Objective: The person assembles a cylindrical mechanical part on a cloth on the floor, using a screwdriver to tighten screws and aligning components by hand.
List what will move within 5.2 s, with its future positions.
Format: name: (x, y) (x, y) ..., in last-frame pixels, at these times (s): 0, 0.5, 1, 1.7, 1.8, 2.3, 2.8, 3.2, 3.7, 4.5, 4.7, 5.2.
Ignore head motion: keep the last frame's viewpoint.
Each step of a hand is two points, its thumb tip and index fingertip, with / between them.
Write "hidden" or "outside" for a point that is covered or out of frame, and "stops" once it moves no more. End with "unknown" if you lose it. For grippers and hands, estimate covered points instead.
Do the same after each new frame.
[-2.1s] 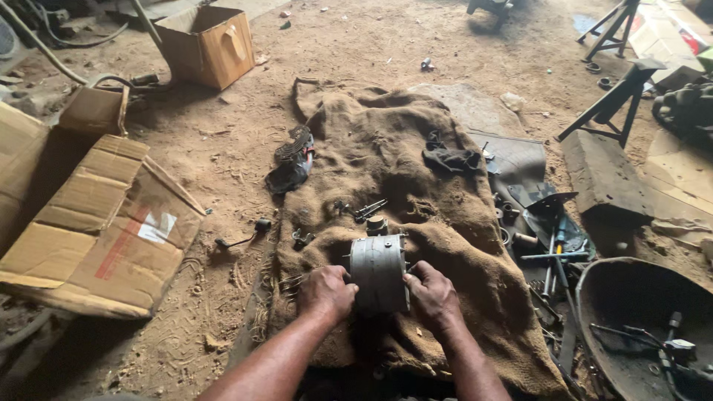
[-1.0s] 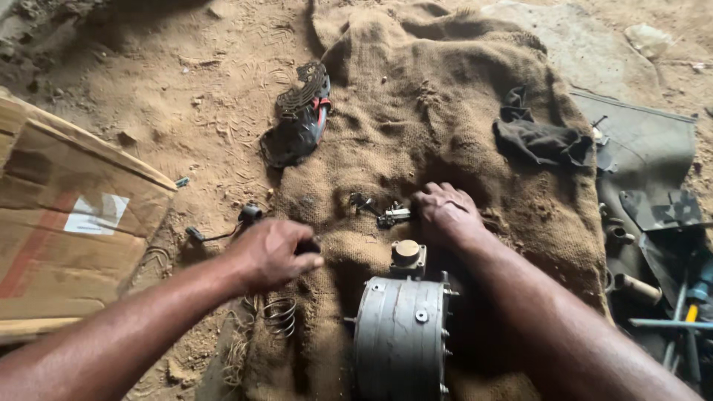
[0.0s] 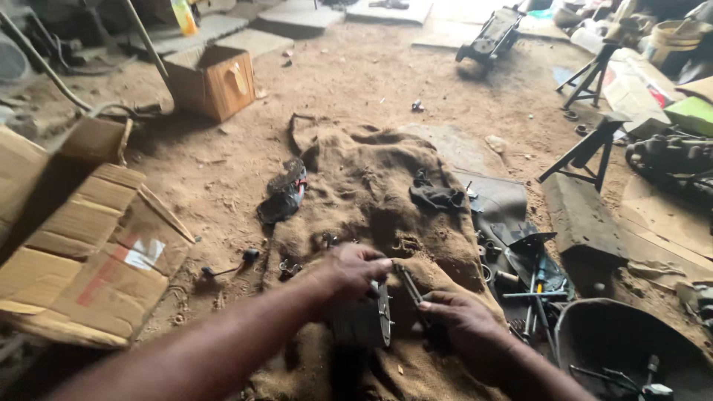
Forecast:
grey cylindrical metal housing: (362, 316) (362, 316) (362, 316) (382, 310) (379, 312) (367, 307) (364, 304) stops
long thin metal bolt: (407, 286) (405, 288) (395, 280) (399, 280) (398, 282) (401, 298) (398, 306) (396, 305) (393, 298) (394, 294) stops
long thin metal bolt: (412, 285) (414, 279) (433, 283) (390, 338) stops
left hand: (387, 265)/(389, 275) (387, 256)/(390, 259) (367, 254)/(375, 256) (377, 250)/(387, 254) (382, 253)/(388, 252) (382, 263)/(385, 267) (385, 266)/(386, 269) (381, 269)/(381, 272) (378, 268)/(383, 272) (379, 268)/(378, 271) (381, 271)/(383, 270) (389, 270)/(389, 278)
right hand: (421, 304)/(415, 310) (420, 299)/(414, 302) (442, 297)/(435, 294) (410, 299)/(401, 304) (407, 302)/(399, 309) (410, 297)/(403, 306) (402, 307)/(400, 314) (402, 305)/(402, 314) (400, 307)/(396, 315) (407, 300)/(403, 315) (411, 300)/(410, 308) (408, 298)/(411, 300)

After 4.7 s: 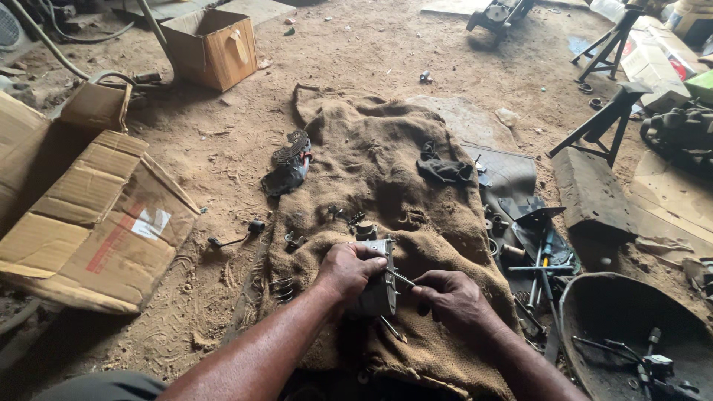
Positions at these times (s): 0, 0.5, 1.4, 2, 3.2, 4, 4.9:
right hand: (415, 290)/(413, 299) (412, 289)/(414, 291) (417, 281)/(415, 280) (420, 274)/(411, 278) (418, 272)/(409, 285) stops

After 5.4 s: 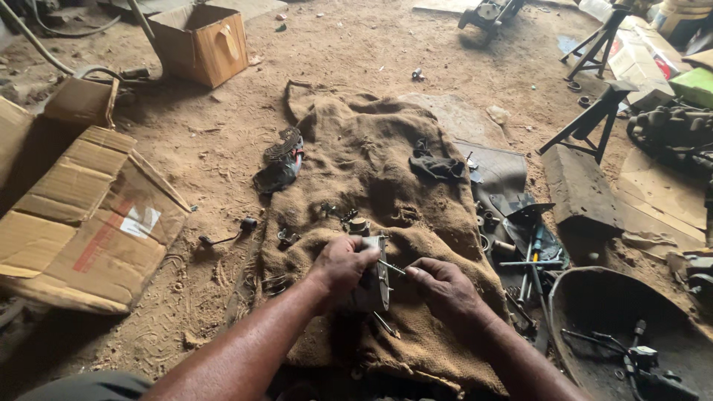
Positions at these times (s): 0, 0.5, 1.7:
long thin metal bolt: (394, 268) (429, 283) (430, 263)
left hand: (378, 249)/(379, 258) (365, 244)/(360, 259) (391, 274)/(397, 275)
right hand: (410, 268)/(402, 281) (436, 290)/(442, 293) (436, 259)/(413, 261)

